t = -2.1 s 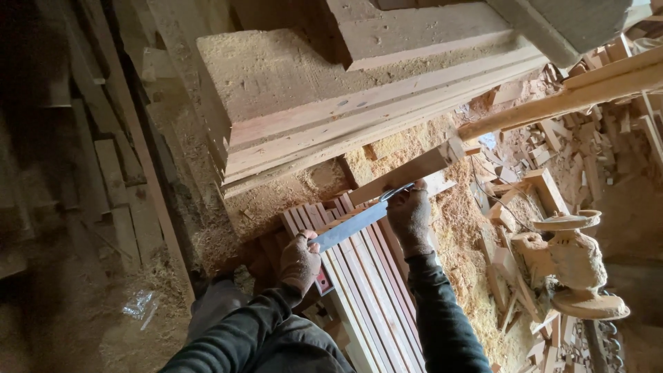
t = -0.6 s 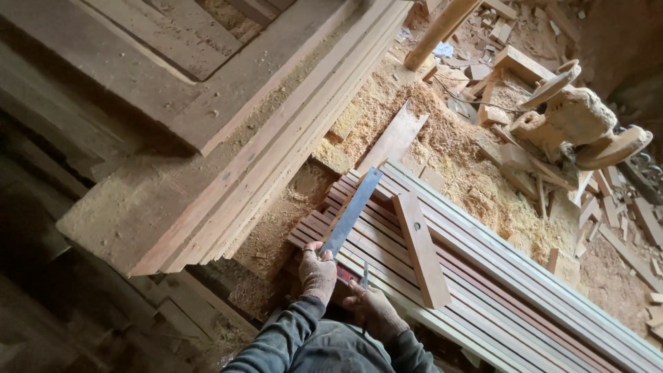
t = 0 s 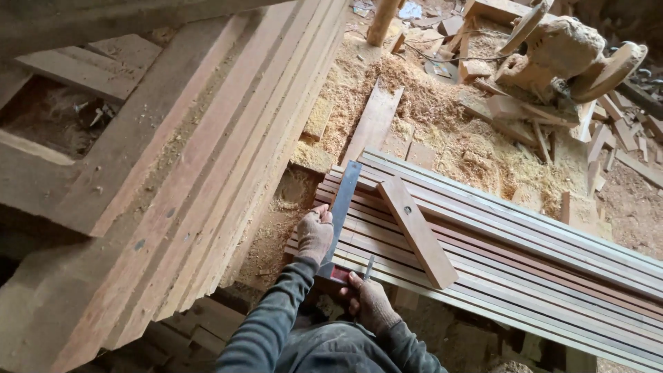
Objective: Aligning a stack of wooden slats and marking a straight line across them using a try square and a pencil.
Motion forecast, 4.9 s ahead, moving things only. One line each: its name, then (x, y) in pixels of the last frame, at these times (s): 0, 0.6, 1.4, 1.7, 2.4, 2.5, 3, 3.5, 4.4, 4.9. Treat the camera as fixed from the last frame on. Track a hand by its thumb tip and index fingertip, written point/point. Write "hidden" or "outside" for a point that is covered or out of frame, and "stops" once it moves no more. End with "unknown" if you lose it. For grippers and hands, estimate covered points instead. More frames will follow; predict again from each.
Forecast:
metal try square with red handle: (338, 218) (341, 213) (335, 217) (336, 216) (338, 218) (338, 217) (336, 218) (341, 220) (377, 225) (379, 223)
pencil: (368, 269) (368, 267) (365, 267) (366, 268) (368, 271) (369, 270) (366, 269) (375, 275) (400, 281) (401, 280)
wooden block with a dark hole: (416, 232) (416, 232) (417, 229) (416, 221) (308, 229) (310, 228) (315, 219) (305, 215) (313, 218) (313, 217)
left hand: (328, 213)/(327, 207) (332, 205)/(336, 199) (439, 213)/(388, 209) (428, 213)/(403, 207) (310, 197)/(312, 211) (312, 200)/(294, 206) (322, 192)/(321, 200) (312, 187)/(309, 202) (322, 192)/(312, 184) (322, 191)/(313, 185)
right hand: (351, 273)/(347, 280) (351, 271)/(348, 279) (358, 279)/(359, 280) (349, 281)/(358, 286) (351, 272)/(349, 282) (351, 272)/(351, 282) (350, 272)/(346, 281) (356, 275)/(353, 285) (382, 278)/(377, 287) (383, 277)/(378, 286)

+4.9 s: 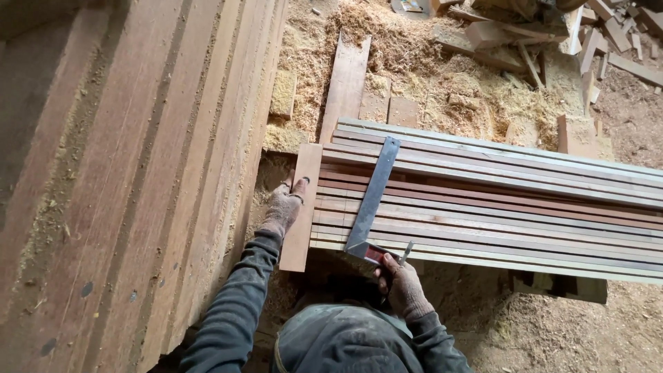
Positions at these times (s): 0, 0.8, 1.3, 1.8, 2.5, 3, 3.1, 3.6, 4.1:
metal try square with red handle: (372, 199) (362, 205) (360, 201) (359, 201) (328, 203) (335, 204) (336, 204) (327, 202) (323, 201)
pencil: (405, 254) (404, 256) (401, 253) (400, 253) (374, 251) (381, 253) (380, 253) (372, 251) (367, 248)
right hand: (386, 254)/(382, 265) (383, 260)/(383, 269) (381, 256)/(379, 267) (379, 257)/(375, 265) (355, 258)/(352, 264) (359, 258)/(355, 264) (359, 258)/(354, 264) (353, 257)/(349, 263) (347, 256)/(345, 264)

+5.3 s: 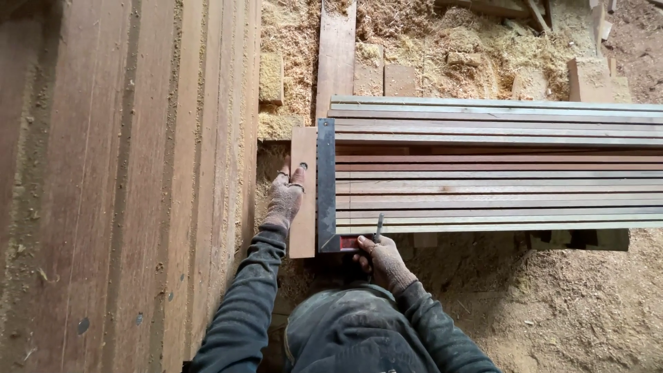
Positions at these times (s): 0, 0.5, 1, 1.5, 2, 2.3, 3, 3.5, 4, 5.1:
pencil: (378, 228) (378, 228) (393, 231) (392, 231) (370, 229) (372, 229) (372, 229) (374, 228) (374, 228) (392, 247)
wooden block with a dark hole: (302, 192) (262, 205) stops
left hand: (304, 169)/(289, 157) (311, 226)/(307, 231) (346, 241)/(347, 242) (347, 240)/(345, 242) (325, 241)/(321, 241) (326, 242)/(321, 242) (323, 241)/(320, 243) (321, 242)/(317, 243) (322, 239)/(318, 242) (324, 237)/(320, 239)
right hand: (358, 238)/(357, 245) (358, 238)/(357, 246) (373, 239)/(370, 246) (370, 238)/(371, 247) (350, 238)/(350, 244) (352, 238)/(350, 242) (350, 238)/(352, 244) (352, 238)/(352, 244) (353, 237)/(351, 243) (362, 243)/(357, 246)

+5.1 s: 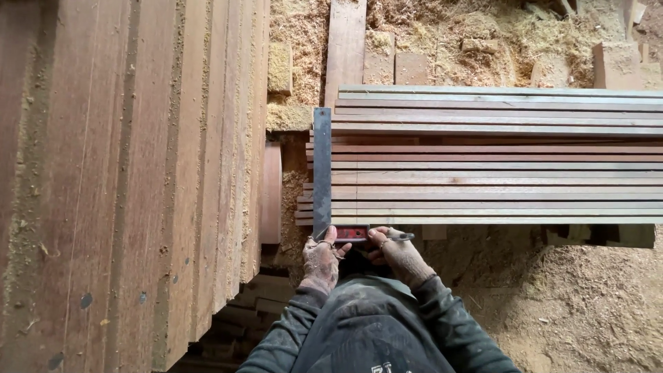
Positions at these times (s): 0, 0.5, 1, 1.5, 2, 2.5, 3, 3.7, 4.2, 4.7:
pencil: (400, 237) (419, 245) (354, 177) (350, 171) (348, 170) (348, 170) (349, 194) (362, 219) (349, 203) (351, 233)
right hand: (370, 233)/(365, 236) (386, 231)/(383, 226) (342, 165)/(340, 151) (339, 160)/(336, 147) (338, 160)/(332, 150) (336, 159)/(331, 149) (338, 183)/(331, 173) (347, 210)/(343, 201) (335, 190)/(332, 178) (337, 219)/(333, 207)

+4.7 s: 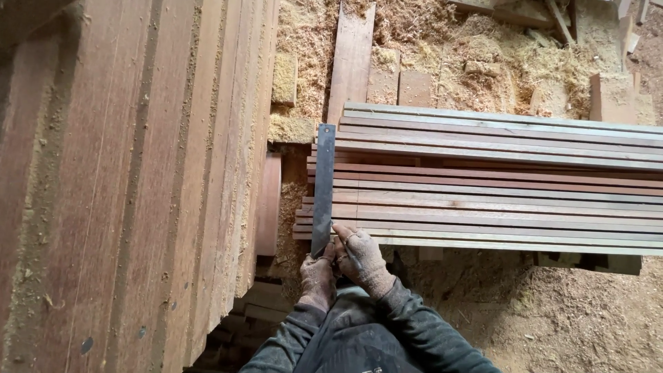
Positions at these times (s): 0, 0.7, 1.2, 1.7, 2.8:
metal try square with red handle: (323, 192) (322, 193) (322, 192) (286, 207) (347, 194)
pencil: (350, 254) (348, 190) (348, 251) (409, 274) (406, 245)
left hand: (332, 242)/(325, 250) (331, 243)/(324, 253) (347, 228)/(325, 244) (302, 263)/(300, 275) (356, 247)/(349, 246)
right hand: (337, 238)/(333, 226) (341, 182)/(336, 166) (331, 235)/(327, 225) (396, 272)/(386, 267) (387, 253)/(384, 253)

